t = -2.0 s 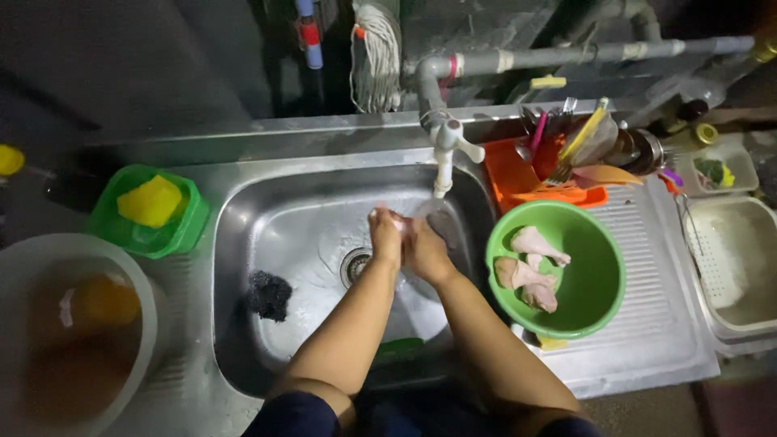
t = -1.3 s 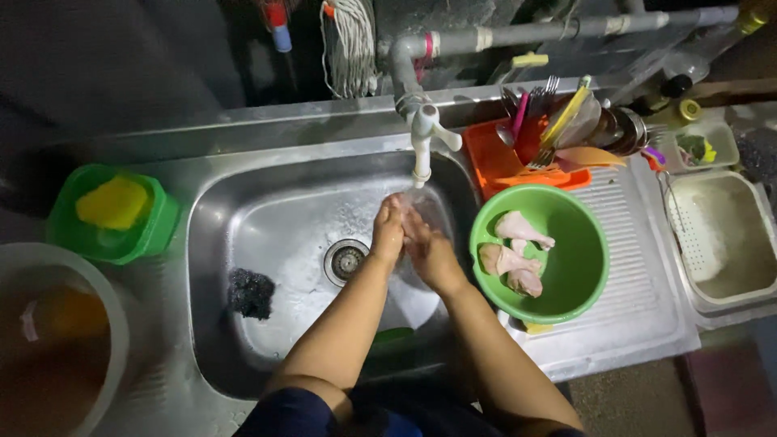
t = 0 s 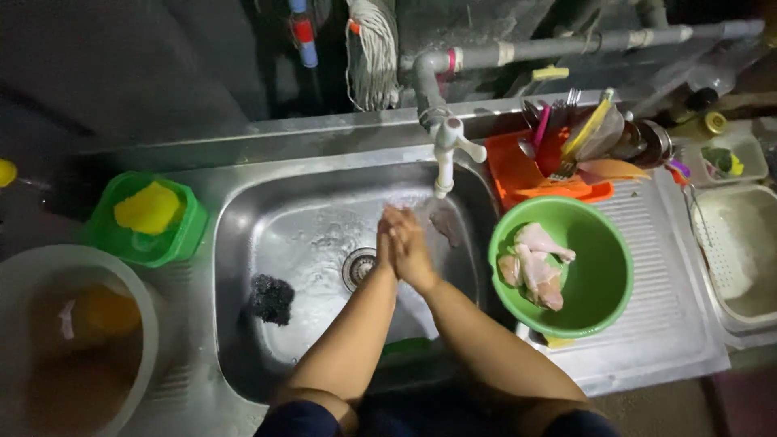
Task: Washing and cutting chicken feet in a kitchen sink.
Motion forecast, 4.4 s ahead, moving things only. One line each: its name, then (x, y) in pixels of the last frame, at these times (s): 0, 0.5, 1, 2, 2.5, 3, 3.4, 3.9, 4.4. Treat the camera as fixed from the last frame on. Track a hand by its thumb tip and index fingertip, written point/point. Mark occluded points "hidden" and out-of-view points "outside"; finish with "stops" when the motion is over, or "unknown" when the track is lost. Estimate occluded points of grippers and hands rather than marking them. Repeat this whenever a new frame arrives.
raw chicken piece: (393, 226) (418, 227) (419, 233) (525, 239) (525, 239) (525, 239) (525, 239) (525, 239) hidden
raw chicken piece: (446, 225) (446, 225) (446, 225) (419, 223) (419, 224) (411, 217) (410, 217) (418, 231) (533, 233)
left hand: (414, 221)/(420, 219) (405, 221)/(414, 217) (421, 232)/(418, 220) (430, 228)/(430, 216) (409, 220)/(415, 218) (403, 213)/(411, 208) (408, 212)/(406, 202) (410, 210)/(422, 216) (493, 267)/(491, 249)
right hand: (403, 222)/(400, 208) (413, 226)/(414, 221) (419, 247)/(429, 232) (492, 280)/(491, 244) (415, 212)/(413, 201) (410, 212)/(412, 199) (419, 215)/(419, 225) (436, 252)/(433, 231) (546, 258)/(549, 244)

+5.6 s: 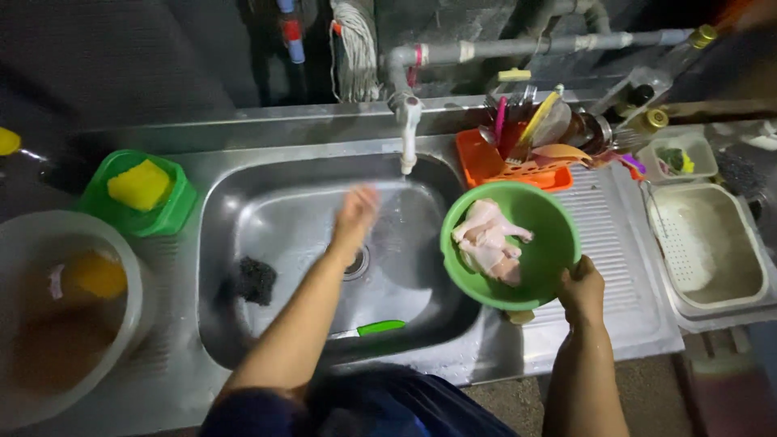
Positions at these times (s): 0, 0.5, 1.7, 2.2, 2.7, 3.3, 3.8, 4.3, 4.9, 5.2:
green plastic bowl: (511, 245) (391, 248) (354, 265) (396, 279) (399, 281) (396, 274) stops
green-handled knife: (359, 331) (359, 331) (359, 331) (359, 331) hidden hidden (429, 283) (440, 280) (430, 261) (420, 268)
left hand: (374, 200)/(371, 192) (356, 294)/(357, 260) (360, 318)/(335, 254) (362, 297)/(365, 278) (362, 291)/(356, 282) (343, 277)/(344, 275) (380, 269)/(384, 269) (390, 267)/(390, 263) (389, 276)/(383, 258) (389, 269)/(387, 251)
right hand: (560, 267)/(562, 256) (428, 259)/(454, 234) (361, 254)/(346, 244) (405, 278)/(402, 267) (361, 344)/(351, 342) (355, 341)/(353, 340) (438, 304)/(424, 282) (449, 301)/(442, 278) (416, 283)/(428, 277) (411, 295)/(412, 282)

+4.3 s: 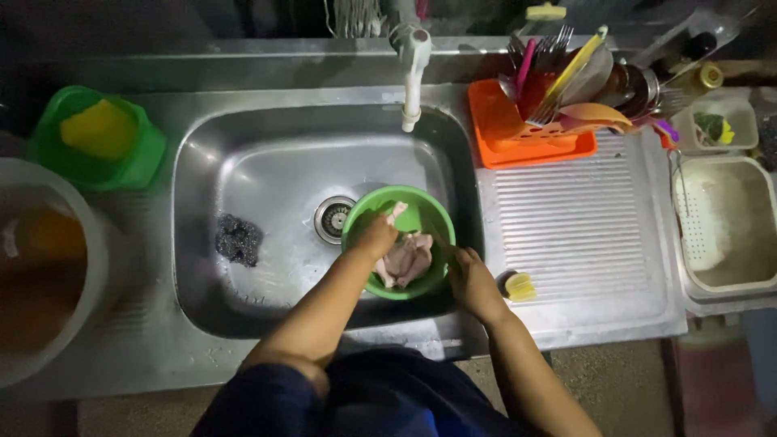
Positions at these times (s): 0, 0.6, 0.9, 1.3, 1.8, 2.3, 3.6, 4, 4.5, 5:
green-handled knife: (446, 249) (436, 229) (425, 236) (422, 237) (407, 248) (405, 241) (398, 238) (396, 239) (400, 252) (396, 232)
raw chicken piece: (391, 220) (399, 235) (395, 232) (385, 229) (382, 225) (385, 228) (383, 219) (373, 209) (360, 208) (372, 206)
left hand: (391, 229)/(391, 225) (391, 243)/(386, 222) (392, 235)/(391, 216) (392, 238)/(386, 217) (365, 216)/(382, 201) (367, 214)/(382, 199) (367, 209)/(370, 194) (361, 201)/(361, 185) (350, 199)/(350, 181) (363, 201)/(364, 182)
right hand: (453, 270)/(448, 247) (420, 251)/(433, 245) (414, 263)/(416, 249) (435, 268)/(433, 243) (430, 289)/(422, 251) (429, 284)/(421, 248) (417, 285)/(415, 244) (413, 281)/(408, 243) (425, 284)/(412, 247) (417, 274)/(413, 238)

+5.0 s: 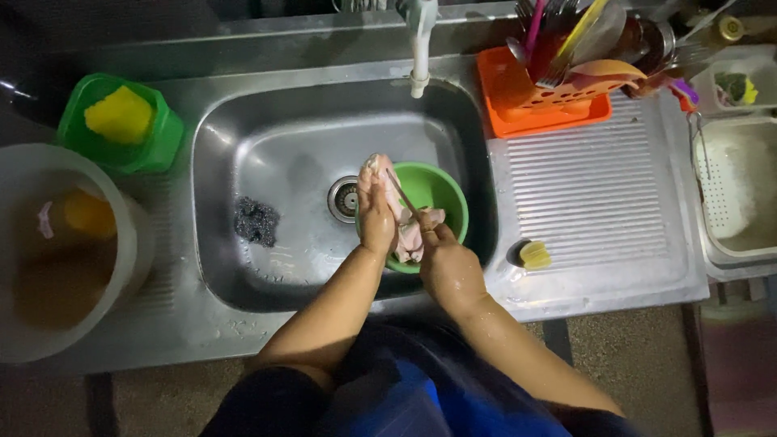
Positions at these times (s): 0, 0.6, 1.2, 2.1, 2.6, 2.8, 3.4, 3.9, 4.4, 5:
green-handled knife: (409, 208) (412, 213) (425, 212) (426, 183) (425, 188) (424, 186) (422, 221) (419, 214) (427, 199) (404, 219)
raw chicken piece: (385, 186) (393, 195) (374, 176) (406, 217) (409, 217) (407, 220) (383, 215) hidden hidden hidden
raw chicken piece: hidden hidden hidden hidden hidden hidden hidden (402, 242) (395, 244) (393, 216)
left hand: (376, 181)/(376, 162) (382, 188)/(383, 172) (356, 165)/(364, 153) (395, 200)/(405, 199) (412, 218)/(407, 197) (405, 220)/(405, 197) (367, 193)/(383, 189) (392, 212)/(416, 225) (388, 213)/(409, 218) (372, 199)/(387, 196)
right hand: (432, 249)/(426, 214) (434, 262)/(428, 217) (449, 253)/(437, 220) (415, 215)/(416, 216) (417, 221)/(421, 224) (414, 221)/(420, 221) (443, 257)/(437, 229) (412, 251)/(417, 212) (430, 227)/(427, 222) (416, 257)/(422, 245)

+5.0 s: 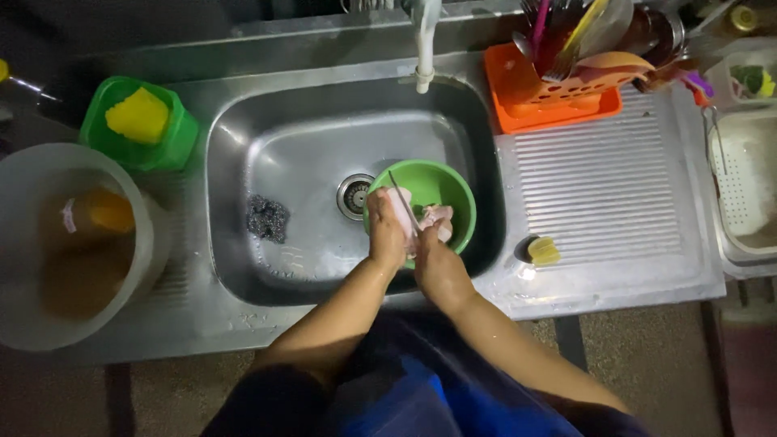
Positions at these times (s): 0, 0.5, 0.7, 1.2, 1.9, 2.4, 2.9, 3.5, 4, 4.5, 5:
green-handled knife: (410, 215) (405, 223) (401, 217) (412, 229) (402, 199) (403, 200) (406, 224) (423, 171) (431, 172) (432, 186) (422, 199)
raw chicken piece: (399, 211) (391, 208) (392, 207) (389, 200) (396, 201) (399, 200) (389, 196) (403, 201) (409, 208) (393, 208) (398, 206)
left hand: (378, 194)/(394, 191) (377, 192)/(391, 188) (376, 193)/(383, 188) (371, 186)/(378, 178) (384, 193)/(387, 188) (384, 188)/(390, 185) (368, 181)/(378, 175) (393, 187)/(400, 177) (402, 194)/(404, 183) (381, 187)/(395, 180) (374, 188)/(399, 175)
right hand: (422, 253)/(428, 240) (417, 252)/(425, 246) (413, 245)/(422, 239) (423, 254)/(431, 248) (407, 236)/(413, 229) (411, 237)/(420, 228) (417, 248)/(423, 238) (408, 210)/(422, 203) (419, 203)/(418, 200) (430, 214)/(428, 214) (430, 224)/(431, 224)

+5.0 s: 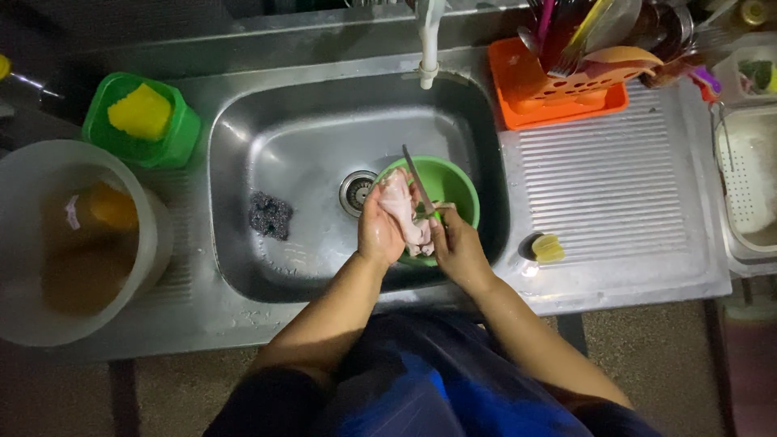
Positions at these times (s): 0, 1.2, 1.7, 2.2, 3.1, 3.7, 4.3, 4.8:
green-handled knife: (424, 197) (421, 221) (453, 189) (419, 215) (422, 227) (417, 231) (412, 228) (419, 235)
raw chicken piece: (399, 204) (407, 246) hidden hidden hidden hidden hidden hidden
raw chicken piece: hidden hidden (411, 206) (390, 200) (393, 198) (386, 195) (386, 194) (377, 190)
left hand: (376, 185)/(401, 172) (410, 214)/(431, 249) (364, 192)/(413, 196) (360, 181)/(391, 179) (369, 181)/(396, 184) (365, 181)/(385, 171) (363, 182)/(388, 181) (351, 174)/(370, 172)
right hand: (431, 222)/(433, 221) (427, 263)/(419, 221) (421, 229)/(432, 209) (438, 240)/(441, 230) (439, 253)/(448, 247) (432, 258)/(441, 252) (425, 253)/(435, 245) (439, 263)/(446, 257)

